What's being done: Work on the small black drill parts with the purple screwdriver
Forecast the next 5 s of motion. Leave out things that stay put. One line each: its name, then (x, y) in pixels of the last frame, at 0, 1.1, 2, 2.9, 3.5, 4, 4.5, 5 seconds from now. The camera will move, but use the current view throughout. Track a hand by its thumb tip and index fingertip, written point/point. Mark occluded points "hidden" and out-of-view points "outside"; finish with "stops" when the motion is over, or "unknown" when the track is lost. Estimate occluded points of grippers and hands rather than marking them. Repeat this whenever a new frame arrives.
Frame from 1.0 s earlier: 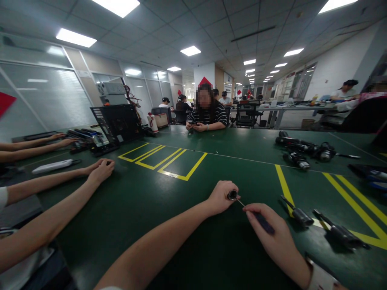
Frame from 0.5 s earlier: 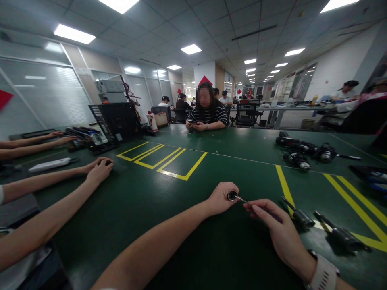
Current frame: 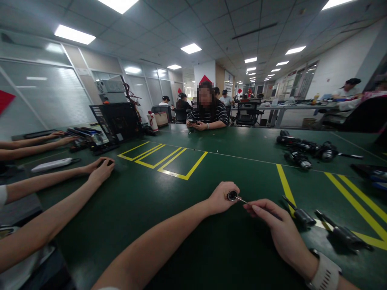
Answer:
right hand: (253, 205)/(247, 206) (252, 208)/(246, 208) (251, 207)/(246, 206) (251, 207)/(245, 205) (251, 207)/(245, 205) (251, 207)/(245, 206) (251, 207)/(245, 206) (250, 214)/(246, 212)

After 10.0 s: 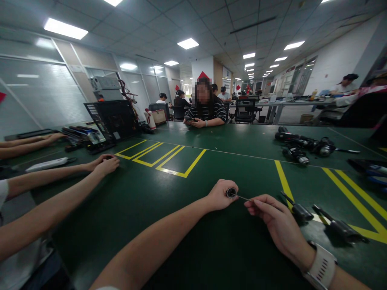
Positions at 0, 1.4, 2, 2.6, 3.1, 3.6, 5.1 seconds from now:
purple screwdriver: (259, 203) (257, 203) (257, 204) (259, 208) (252, 211) (256, 212) (260, 211)
right hand: (255, 199)/(251, 201) (251, 200)/(248, 202) (250, 202)/(246, 202) (249, 205)/(245, 205) (244, 211)/(239, 207) (245, 212)/(240, 208) (249, 205)/(248, 212)

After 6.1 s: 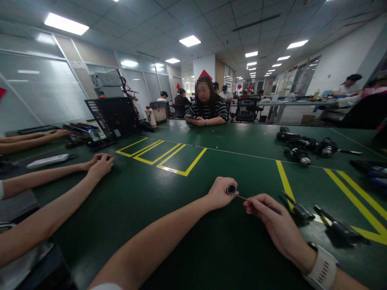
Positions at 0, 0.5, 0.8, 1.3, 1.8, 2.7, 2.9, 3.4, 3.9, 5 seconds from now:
purple screwdriver: (260, 205) (262, 204) (262, 208) (264, 209) (263, 206) (265, 208) (265, 210) (267, 211) (266, 212) (256, 215)
small black cylindrical drill part: (231, 189) (231, 191) (234, 196) (235, 198) (235, 199) (235, 196) (235, 197) (235, 197) (234, 195) (233, 192)
left hand: (239, 194)/(235, 193) (241, 196)/(236, 194) (236, 199)/(238, 199) (237, 200)/(239, 201) (240, 202)/(240, 201) (241, 200)/(239, 199) (238, 200)/(239, 199) (237, 198)/(240, 199) (236, 197)/(238, 196) (241, 197)/(237, 195)
right hand: (253, 199)/(249, 203) (258, 198)/(254, 202) (253, 203)/(249, 206) (254, 203)/(251, 208) (259, 199)/(258, 205) (257, 204)/(251, 206) (256, 203)/(251, 207) (258, 203)/(255, 209) (258, 204)/(258, 214) (247, 213)/(243, 215)

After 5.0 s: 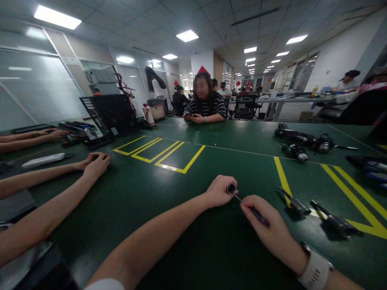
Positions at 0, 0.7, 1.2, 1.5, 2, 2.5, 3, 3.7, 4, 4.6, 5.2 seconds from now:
purple screwdriver: (253, 210) (252, 210) (255, 209) (255, 207) (257, 200) (255, 200) (264, 202) (262, 202) (261, 205) (254, 205) (256, 198)
right hand: (244, 209)/(240, 211) (245, 210)/(239, 207) (246, 207)/(243, 208) (246, 206)/(243, 208) (254, 192)/(252, 196) (257, 193)/(258, 200) (254, 195)/(255, 202) (255, 197)/(253, 203) (251, 199)/(247, 204) (243, 202)/(242, 203) (258, 192)/(257, 197)

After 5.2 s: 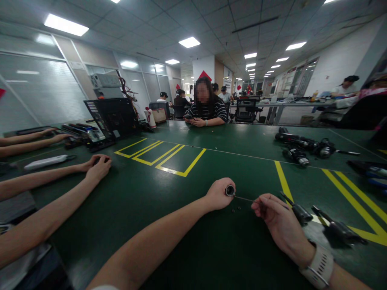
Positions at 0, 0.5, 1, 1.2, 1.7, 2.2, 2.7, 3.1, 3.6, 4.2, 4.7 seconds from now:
purple screwdriver: (257, 203) (265, 208) (252, 206) (243, 216) (255, 205) (275, 204) (294, 204) (308, 190) (302, 188) (266, 193) (234, 220)
small black cylindrical drill part: (230, 190) (232, 195) (223, 182) (219, 178) (224, 183) (229, 187) (243, 191) (290, 210) (293, 211) stops
small black cylindrical drill part: (301, 213) (301, 213) (301, 213) (301, 213) (301, 213) (301, 213) (294, 208) (313, 200) (306, 203) (230, 186) (211, 172)
left hand: (234, 196)/(234, 193) (238, 203)/(237, 198) (232, 181)/(227, 179) (229, 178)/(223, 175) (231, 186)/(230, 179) (237, 196)/(233, 184) (245, 203)/(249, 190) (295, 224)/(291, 210) (305, 215)/(287, 181) (233, 181)/(231, 176) (213, 170)/(212, 167)
right hand: (259, 196)/(258, 202) (257, 200)/(258, 207) (244, 206)/(239, 204) (237, 222)/(232, 218) (251, 207)/(245, 207) (288, 209)/(284, 201) (295, 208)/(289, 206) (304, 195)/(304, 194) (291, 195)/(294, 195) (255, 193)/(248, 191) (231, 248)/(224, 227)

